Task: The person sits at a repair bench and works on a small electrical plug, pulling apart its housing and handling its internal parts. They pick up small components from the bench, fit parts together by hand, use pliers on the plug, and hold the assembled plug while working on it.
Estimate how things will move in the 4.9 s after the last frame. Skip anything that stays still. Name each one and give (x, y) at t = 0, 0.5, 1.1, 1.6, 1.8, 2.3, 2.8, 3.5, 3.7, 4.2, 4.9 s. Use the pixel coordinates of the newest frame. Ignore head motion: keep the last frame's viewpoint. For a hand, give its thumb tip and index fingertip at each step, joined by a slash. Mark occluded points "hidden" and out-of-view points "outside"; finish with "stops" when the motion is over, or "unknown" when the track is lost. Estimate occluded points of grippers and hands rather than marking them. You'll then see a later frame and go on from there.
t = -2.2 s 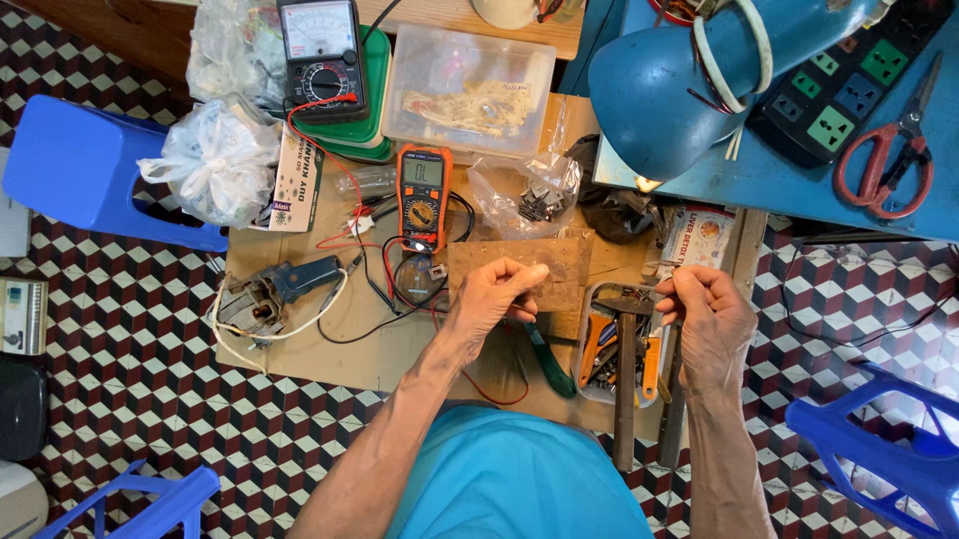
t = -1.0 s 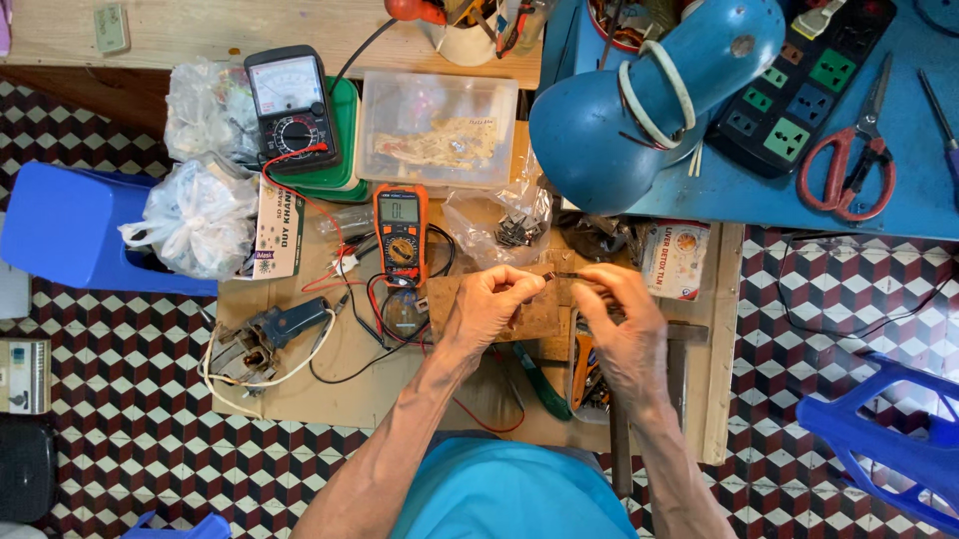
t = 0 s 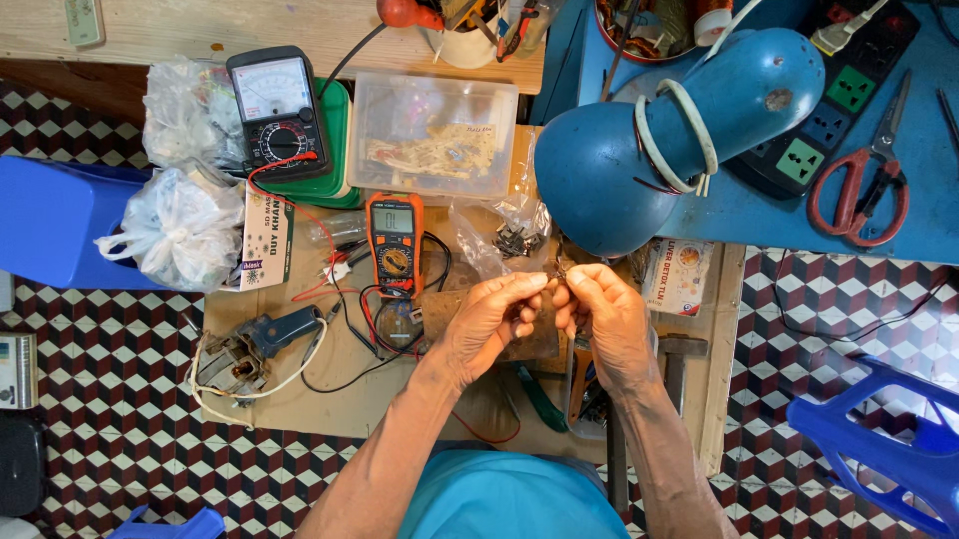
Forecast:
small copper wire coil: (551, 280) (539, 280) (531, 297) (528, 312) (526, 315) hidden hidden hidden hidden (537, 294) (546, 293)
strip of dark tape: (560, 271) (549, 281) (545, 291) (542, 298) (542, 298) (548, 299) (553, 290) (553, 290) (553, 290) hidden hidden
left hand: (534, 279)/(545, 287) (524, 279)/(530, 295) (520, 298)/(528, 315) (512, 317)/(525, 332) (511, 321)/(524, 335) (498, 335)/(510, 350) (512, 340)/(522, 352) (530, 297)/(534, 312) (511, 275)/(538, 285) (506, 281)/(535, 248) (479, 291)/(498, 276)
right hand: (577, 275)/(564, 282) (557, 289)/(560, 283) (550, 301)/(557, 296) (545, 314)/(555, 317) (543, 313)/(553, 315) (557, 321)/(561, 300) (535, 352)/(525, 336) (601, 291)/(590, 287) (613, 294)/(587, 300) (539, 317)/(556, 295) (560, 309)/(548, 284)

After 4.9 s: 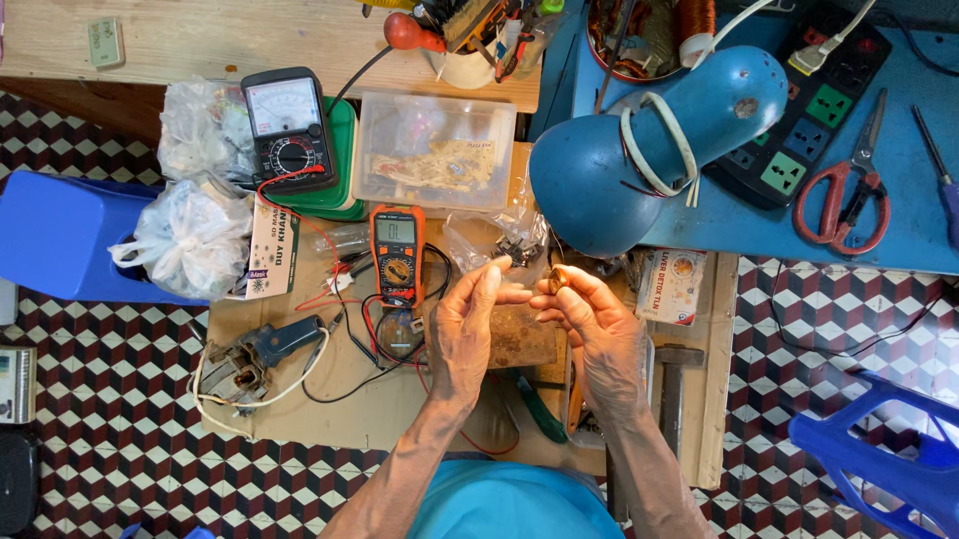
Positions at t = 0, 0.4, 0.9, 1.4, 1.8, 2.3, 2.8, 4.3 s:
left hand: (492, 278)/(509, 265) (504, 292)/(514, 269) (526, 290)/(540, 276) (547, 280)/(552, 257) (553, 289)/(556, 264) (544, 289)/(551, 269) (528, 279)/(542, 287) (543, 306)/(541, 286)
right hand: (570, 295)/(558, 272) (587, 293)/(561, 276) (592, 292)/(560, 278) (575, 287)/(554, 266) (576, 277)/(552, 270) (572, 278)/(552, 277) (550, 291)/(537, 286) (561, 297)/(546, 290)

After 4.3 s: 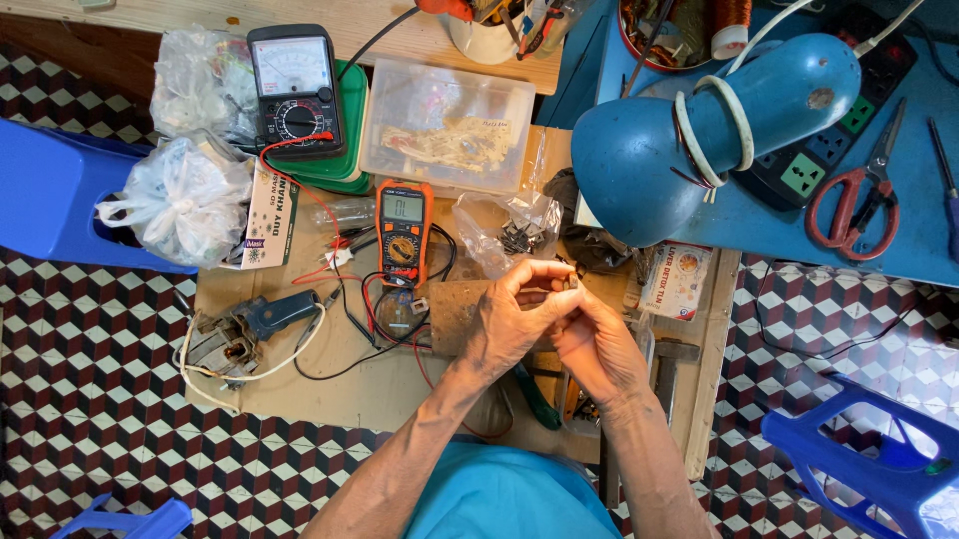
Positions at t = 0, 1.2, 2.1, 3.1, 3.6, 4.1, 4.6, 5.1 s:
small copper wire coil: (569, 281) (561, 290) (560, 297) hidden hidden (317, 437) hidden hidden
left hand: (571, 295)/(567, 274) (555, 307)/(558, 276) (537, 293)/(551, 290) (358, 382)/(357, 362) (257, 322)/(260, 310) (276, 478)/(274, 430) (379, 374)/(390, 340) (461, 338)/(466, 317)
right hand: (583, 287)/(567, 279) (582, 295)/(569, 293) (582, 299)/(567, 289) (512, 374)/(523, 331) (383, 404)/(408, 364) (370, 423)/(363, 400) (527, 394)/(522, 377) (703, 208)/(700, 197)

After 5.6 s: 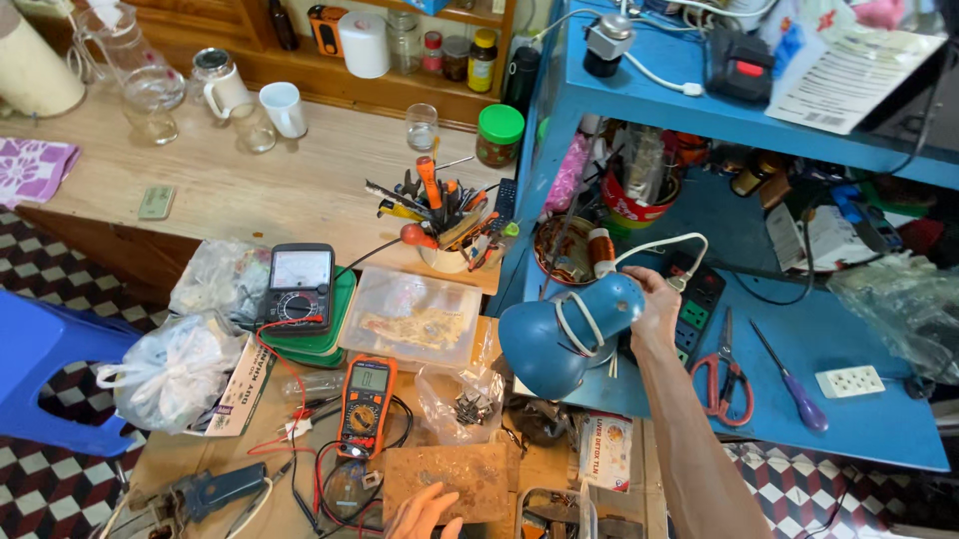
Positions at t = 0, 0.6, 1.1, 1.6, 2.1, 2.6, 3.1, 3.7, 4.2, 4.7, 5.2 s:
small transformer with blue wires: (382, 491) (382, 491) (382, 491) (379, 497) (376, 503) (371, 498) (487, 479) (495, 446) (470, 441) (472, 441) (457, 435)
left hand: (474, 501)/(468, 464) (441, 466)/(439, 459) (435, 487)/(468, 477) (312, 468)/(325, 456) (317, 510)/(320, 481) (293, 523)/(304, 500) outside/(429, 522) (508, 472)/(518, 455) (486, 461)/(494, 442) (483, 457)/(497, 427) (459, 459)/(470, 431)
right hand: (619, 265)/(617, 257) (631, 250)/(627, 246) outside/(501, 496) outside outside outside outside/(449, 525) (532, 486)/(534, 471) (530, 500)/(537, 489) (486, 531)/(494, 525) outside/(504, 506)

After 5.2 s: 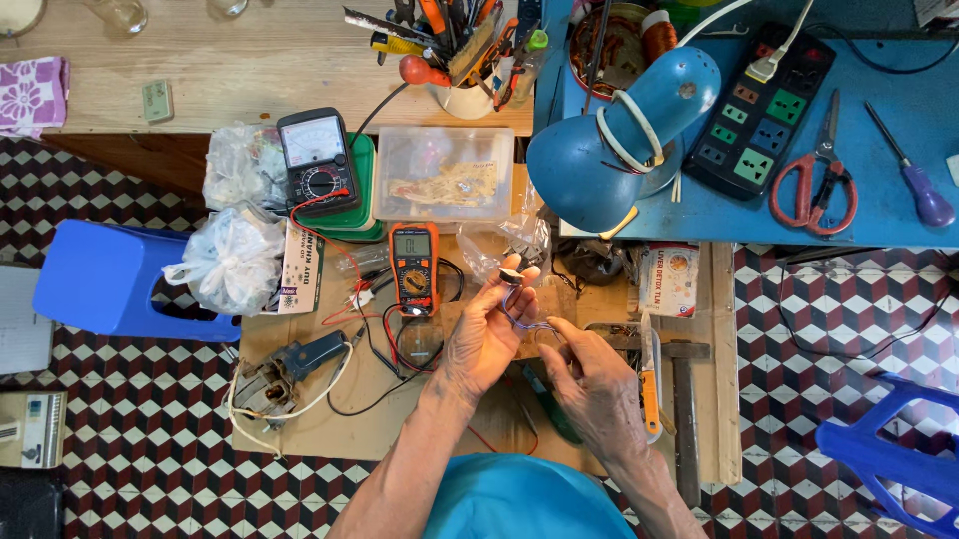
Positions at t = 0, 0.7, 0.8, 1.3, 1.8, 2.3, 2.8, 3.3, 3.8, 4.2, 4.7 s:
small transformer with blue wires: (511, 277) (490, 295) (486, 301) (477, 313) (480, 314) (480, 314) (479, 314) (490, 311) (496, 318) (504, 321) (551, 280)
left hand: (503, 284)/(511, 260) (485, 302)/(492, 296) (474, 304)/(482, 301) (456, 308)/(474, 312) (460, 306)/(479, 316) (461, 307)/(479, 316) (458, 306)/(476, 319) (472, 316)/(486, 313) (481, 324)/(493, 323) (481, 329)/(492, 326) (472, 264)/(494, 239)
right hand: (543, 354)/(551, 318) (545, 362)/(548, 334) (565, 349)/(563, 328) (576, 350)/(568, 336) (580, 347)/(572, 334) (579, 348)/(569, 336) (576, 350)/(566, 338) (574, 350)/(572, 336) (522, 343)/(525, 317) (514, 342)/(511, 336) (558, 292)/(551, 293)

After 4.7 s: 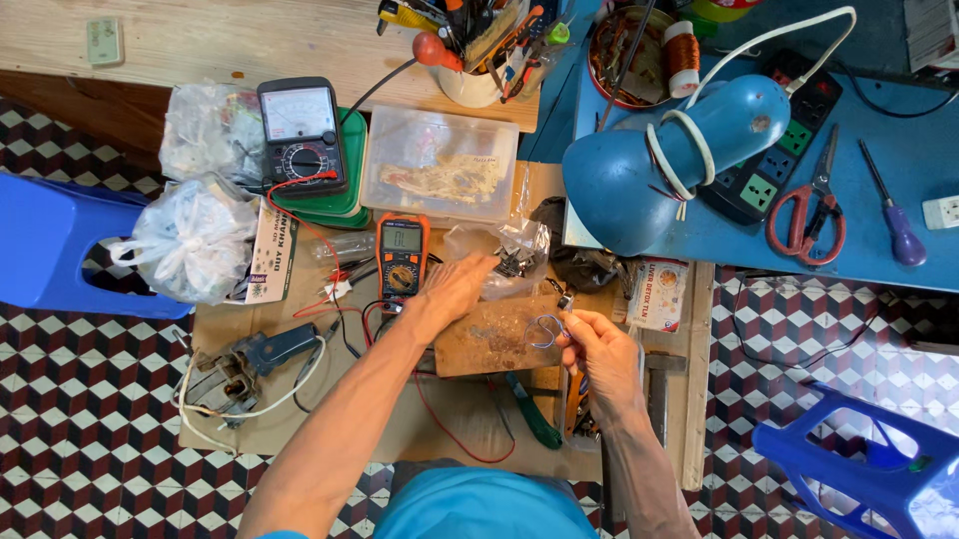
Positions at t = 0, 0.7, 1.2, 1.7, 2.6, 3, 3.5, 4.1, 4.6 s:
small transformer with blue wires: (565, 302) (510, 245) hidden hidden hidden hidden hidden hidden hidden
clear plastic bag of small parts: (503, 253) (502, 248) (514, 241) (502, 251) (487, 269) (496, 267) (488, 253) stops
black plastic bag: (584, 266) (584, 266) (584, 266) (584, 266) (584, 266) (584, 266) (600, 287) (604, 300) (606, 299)
left hand: (482, 279)/(507, 253) (482, 276)/(480, 272) (500, 254)/(495, 256) (521, 250)/(531, 251) (459, 288)/(444, 281) (477, 290)/(480, 272) (603, 327)/(645, 302) (602, 286)/(610, 249) (595, 290)/(624, 240)
right hand: (573, 316)/(562, 315) (513, 239)/(505, 245) (554, 270)/(561, 253) (559, 366)/(577, 338) (551, 462)/(567, 438) (594, 396)/(605, 377) (649, 306)/(648, 309) (687, 323)/(691, 320) (615, 289)/(632, 264)

